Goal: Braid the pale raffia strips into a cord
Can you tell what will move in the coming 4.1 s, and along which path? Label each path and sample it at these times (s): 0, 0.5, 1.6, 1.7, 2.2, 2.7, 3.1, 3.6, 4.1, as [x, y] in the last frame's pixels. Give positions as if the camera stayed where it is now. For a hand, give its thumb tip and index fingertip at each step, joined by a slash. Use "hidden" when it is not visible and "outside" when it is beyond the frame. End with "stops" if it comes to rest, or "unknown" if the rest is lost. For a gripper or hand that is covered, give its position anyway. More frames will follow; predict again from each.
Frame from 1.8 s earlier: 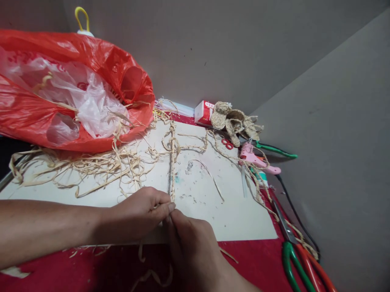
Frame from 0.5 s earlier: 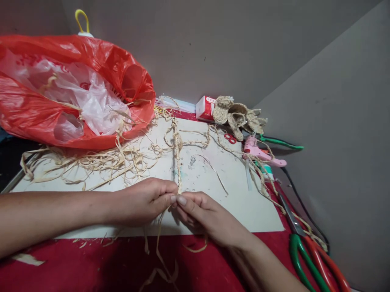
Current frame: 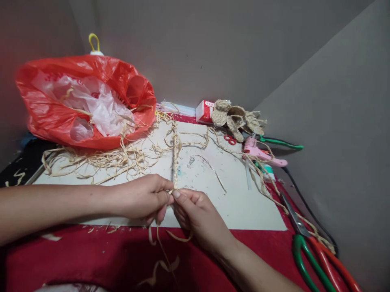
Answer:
left hand: [177, 199]/[171, 214] [178, 212]/[181, 208] [182, 194]/[172, 206] [181, 195]/[170, 204] [181, 196]/[173, 204] [180, 195]/[173, 208] [183, 194]/[174, 211] [183, 195]/[175, 207] [186, 195]/[175, 208]
right hand: [173, 190]/[178, 212] [173, 199]/[184, 215] [176, 200]/[179, 213] [176, 199]/[179, 214] [178, 197]/[185, 214] [170, 203]/[174, 224] [174, 208]/[174, 224] [159, 254]/[171, 265] [175, 189]/[178, 209]

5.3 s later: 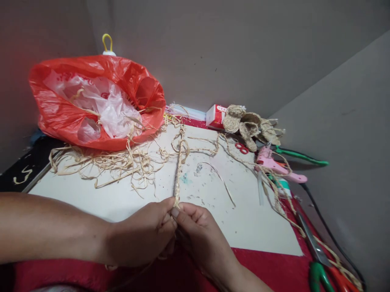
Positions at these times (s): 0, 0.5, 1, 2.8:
left hand: [177, 223]/[182, 226] [175, 208]/[172, 218] [177, 208]/[174, 225] [170, 212]/[167, 215]
right hand: [172, 204]/[168, 230] [175, 206]/[171, 223] [176, 210]/[176, 228] [139, 122]/[137, 124]

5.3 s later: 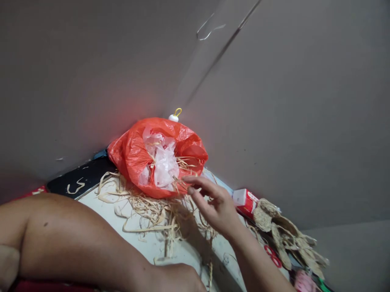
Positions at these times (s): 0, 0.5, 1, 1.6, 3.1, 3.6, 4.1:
braided raffia cord: hidden [210, 269] [209, 268] [208, 281] [207, 287] [206, 274] [206, 269]
single pale raffia strip: hidden hidden hidden hidden [194, 228] [196, 219] [200, 196]
right hand: [188, 191]/[182, 183] [183, 215]/[186, 224] [198, 202]/[201, 202] [189, 219]/[183, 209] [194, 233]/[191, 231] [179, 219]/[193, 234] [198, 197]/[197, 199]

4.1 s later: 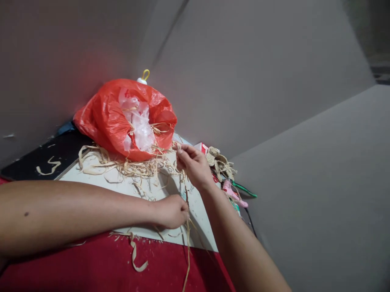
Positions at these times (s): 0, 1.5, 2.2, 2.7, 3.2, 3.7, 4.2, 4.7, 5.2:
braided raffia cord: [186, 195] [195, 200] [196, 199] [197, 197] [196, 198] [195, 200] [192, 195] [189, 194] [194, 195]
single pale raffia strip: [179, 148] [206, 229] [203, 223] [202, 218] hidden hidden hidden hidden hidden
left hand: [186, 217]/[183, 222] [200, 215]/[194, 224] [201, 216]/[193, 226] [199, 215]/[190, 223] [198, 217]/[188, 223] [195, 219]/[190, 228] [196, 218]/[188, 227] [190, 217]/[182, 217] [201, 215]/[192, 221]
right hand: [178, 149]/[177, 152] [202, 221]/[200, 226] [198, 219]/[198, 224] [197, 217]/[196, 219] [198, 217]/[204, 233] [198, 219]/[199, 233] [191, 225]/[186, 229] [193, 232]/[185, 225] [171, 265]/[174, 252]

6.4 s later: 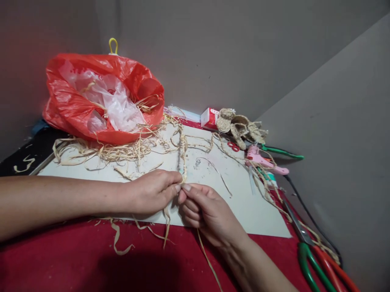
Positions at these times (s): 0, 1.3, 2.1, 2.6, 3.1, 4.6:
braided raffia cord: [185, 168] [187, 166] [179, 176] stops
left hand: [180, 189]/[176, 200] [182, 185]/[187, 186] [182, 198]/[175, 210] [181, 197]/[171, 206] [189, 197]/[177, 210] [179, 202]/[177, 216]
right hand: [183, 184]/[184, 201] [182, 188]/[179, 201] [176, 199]/[177, 214] [186, 199]/[193, 219] [175, 215]/[173, 222] [176, 193]/[186, 212]

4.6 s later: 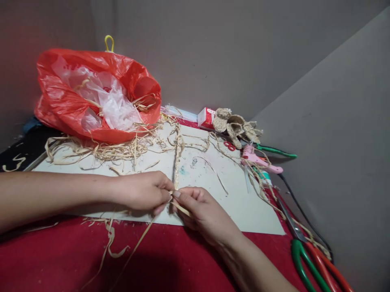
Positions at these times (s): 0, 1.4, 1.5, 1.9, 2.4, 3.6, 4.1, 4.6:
braided raffia cord: [177, 174] [178, 175] [177, 175] [176, 177] [176, 176] [180, 182] [181, 174] [179, 174]
left hand: [175, 201]/[173, 215] [175, 193]/[172, 208] [173, 193]/[171, 208] [179, 198]/[174, 213] [178, 197]/[170, 209] [184, 203]/[178, 215] [187, 201]/[186, 220] [175, 201]/[170, 212]
right hand: [172, 191]/[182, 211] [175, 197]/[176, 211] [175, 199]/[176, 214] [175, 202]/[171, 214] [180, 201]/[184, 220] [167, 291]/outside [176, 192]/[178, 210] [176, 195]/[187, 214]

